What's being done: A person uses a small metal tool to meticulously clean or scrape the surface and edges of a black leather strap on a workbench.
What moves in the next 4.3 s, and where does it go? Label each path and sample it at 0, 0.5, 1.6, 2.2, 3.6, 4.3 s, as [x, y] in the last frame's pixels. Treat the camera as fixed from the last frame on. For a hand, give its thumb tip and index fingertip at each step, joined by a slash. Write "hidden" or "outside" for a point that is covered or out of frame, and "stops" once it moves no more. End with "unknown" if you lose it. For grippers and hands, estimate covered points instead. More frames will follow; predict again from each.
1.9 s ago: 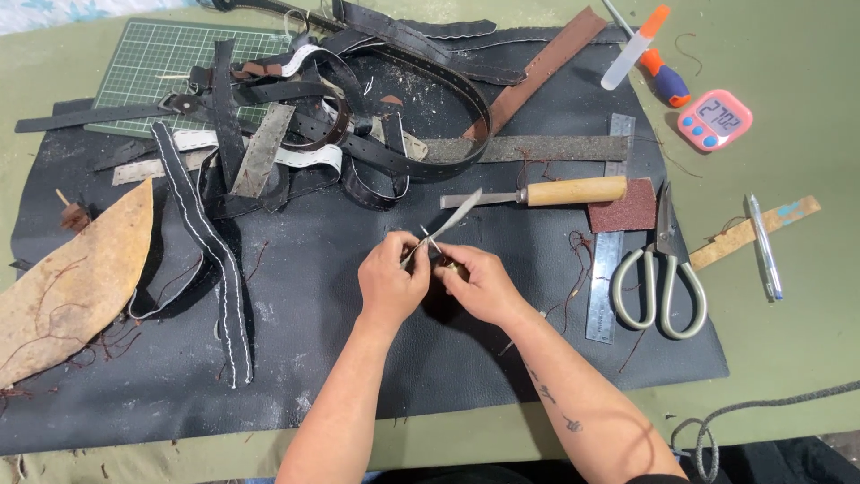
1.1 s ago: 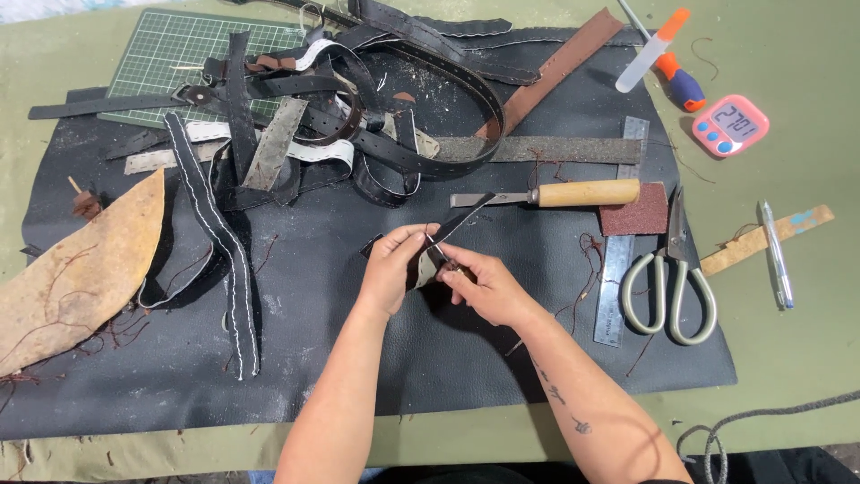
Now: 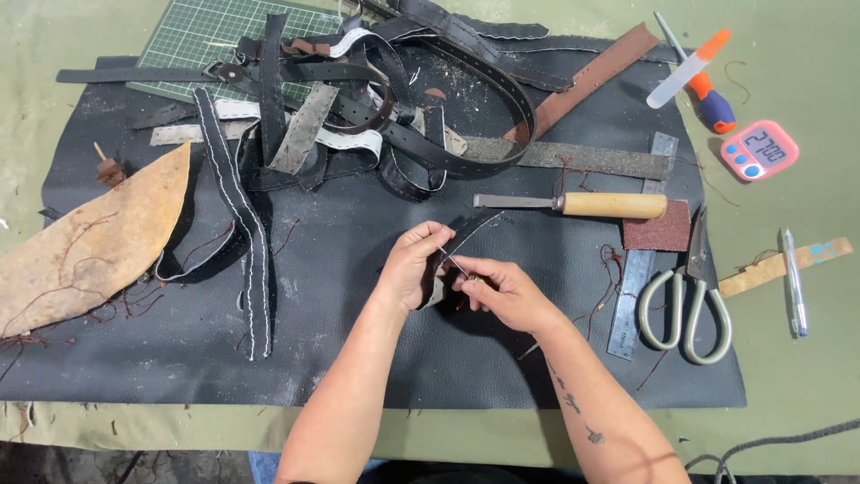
black leather strap with grey backing: [446, 247] [450, 237] [453, 242] [450, 242] [456, 245] [414, 232]
small awl with wooden handle: [469, 276] [478, 264] [474, 264] [472, 261] [479, 254] [546, 253]
left hand: [450, 233]/[448, 237] [457, 242]/[452, 230] [444, 233]/[447, 235] [436, 229]/[441, 232] [449, 234]/[452, 232] [399, 216]/[403, 210]
right hand: [466, 285]/[452, 260] [473, 268]/[465, 240] [469, 267]/[464, 245] [470, 269]/[465, 245] [478, 263]/[479, 222] [565, 223]/[585, 193]

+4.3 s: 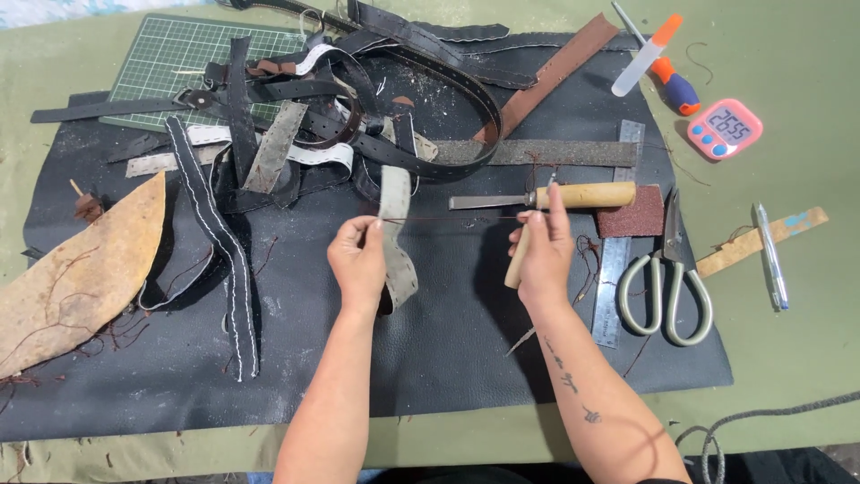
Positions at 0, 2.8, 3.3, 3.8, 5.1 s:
black leather strap with grey backing: [391, 239] [455, 245] [457, 241] [481, 222] [465, 238]
small awl with wooden handle: [523, 249] [492, 256] [493, 252] [511, 243] [489, 260]
right hand: [538, 218]/[555, 187] [460, 249]/[462, 222] [462, 246]/[465, 220] [492, 221]/[505, 198] [473, 236]/[470, 203]

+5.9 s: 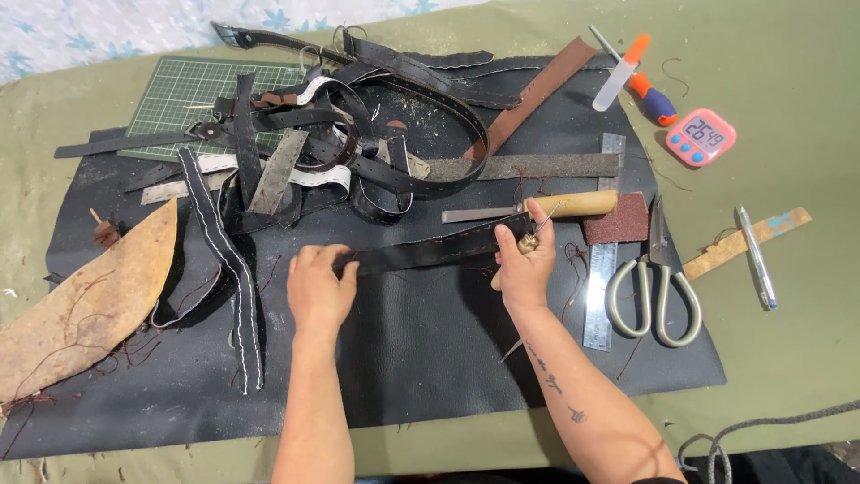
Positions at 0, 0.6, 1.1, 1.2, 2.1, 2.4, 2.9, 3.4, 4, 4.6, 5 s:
black leather strap with grey backing: [427, 251] [446, 245] [439, 246] [438, 246] [445, 240] [434, 234] [427, 233] [427, 233] [424, 235] [431, 224] [435, 227]
small awl with wooden handle: [524, 246] [527, 245] [508, 244] [510, 244] [447, 269] [431, 280] [430, 283] [431, 284] [429, 284] [433, 283] [440, 272]
left hand: [354, 266]/[348, 255] [421, 264]/[418, 254] [396, 282]/[388, 245] [389, 284]/[376, 249] [399, 265]/[398, 250] [390, 258]/[394, 249] [383, 257]/[392, 246] [384, 262]/[394, 249] [393, 255]/[398, 242] [402, 252]/[405, 252] [407, 249]/[399, 237]
right hand: [501, 229]/[529, 205] [503, 228]/[537, 204] [491, 239]/[505, 210] [491, 240]/[506, 211] [444, 278]/[438, 256] [437, 287]/[421, 264] [438, 289]/[421, 269] [437, 289]/[420, 270] [432, 292]/[418, 269] [428, 294]/[418, 265] [433, 284]/[428, 254]

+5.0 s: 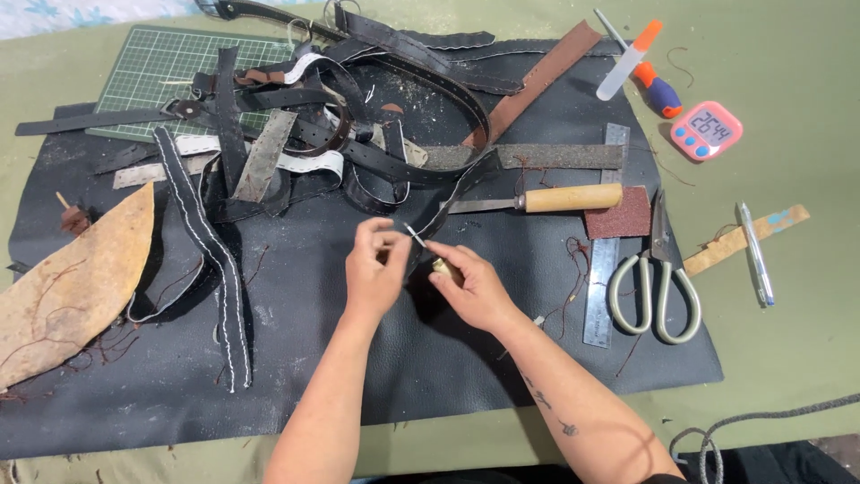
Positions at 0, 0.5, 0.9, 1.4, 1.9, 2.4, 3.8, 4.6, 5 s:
black leather strap with grey backing: [434, 218] [426, 227] [419, 226] [421, 222] [422, 222] [428, 224] [447, 215] [426, 199] [429, 200]
left hand: [404, 241]/[396, 228] [410, 259]/[414, 245] [389, 238]/[397, 239] [361, 260]/[369, 252] [53, 367]/[52, 359] [423, 291]/[421, 278] [413, 231]/[418, 233] [384, 224]/[388, 224] [389, 224]/[394, 224]
right hand: [432, 277]/[426, 247] [433, 271]/[425, 258] [431, 280]/[426, 270] [436, 273]/[431, 263] [436, 271]/[432, 262] [436, 272]/[437, 251] [438, 273]/[433, 245] [432, 285]/[422, 260] [435, 282]/[424, 255]

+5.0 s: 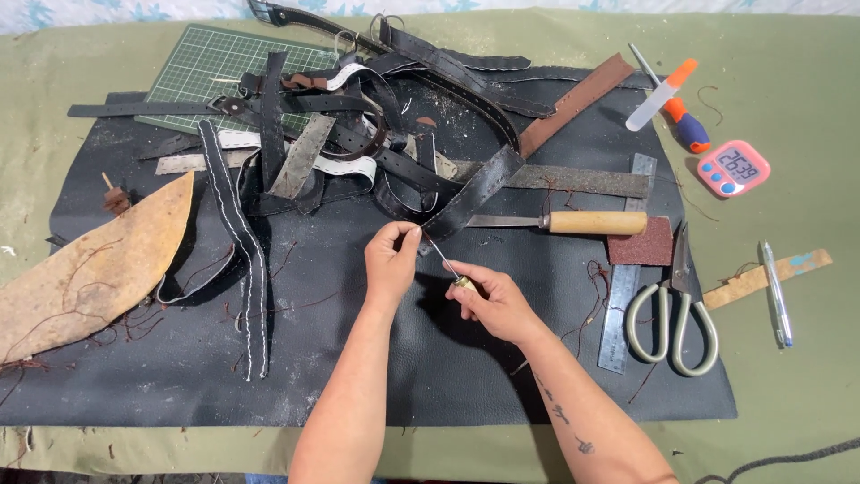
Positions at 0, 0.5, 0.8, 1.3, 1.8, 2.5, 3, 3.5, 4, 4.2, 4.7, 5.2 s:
black leather strap with grey backing: [457, 211] [453, 215] [395, 210] [450, 237] [441, 228] [443, 246] [444, 244] [447, 241] stops
small awl with wooden handle: [462, 282] [510, 254] [547, 253] [503, 265] [516, 263] [470, 263] [465, 278] stops
left hand: [416, 230]/[421, 231] [415, 231]/[419, 231] [357, 222]/[361, 221] [450, 258]/[459, 236] [443, 245]/[450, 239] [437, 248]/[442, 237] [432, 247]/[441, 235] [430, 246]/[440, 236] [437, 244]/[440, 247] [440, 244]/[444, 245] stops
right hand: [456, 291]/[447, 264] [502, 255]/[500, 234] [550, 239]/[555, 223] [467, 271]/[491, 231] [492, 252]/[501, 233] [483, 269]/[467, 243] [464, 285]/[453, 255] stops

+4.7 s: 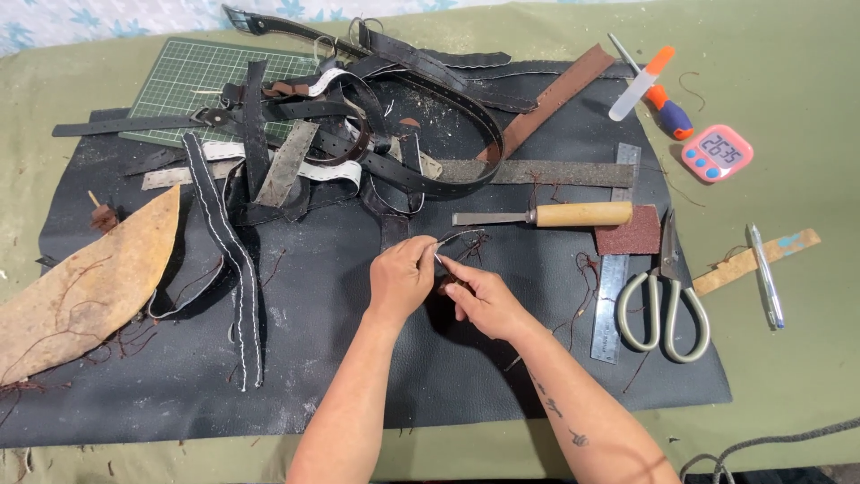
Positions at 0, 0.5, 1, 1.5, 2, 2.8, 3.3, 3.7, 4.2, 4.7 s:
left hand: [431, 244]/[435, 247] [433, 244]/[437, 248] [433, 250]/[431, 238] [428, 244]/[434, 239] [427, 245]/[434, 238] [426, 243]/[432, 241] [438, 252]/[442, 251] [428, 254]/[429, 252] [414, 253]/[412, 253] [421, 248]/[422, 250]

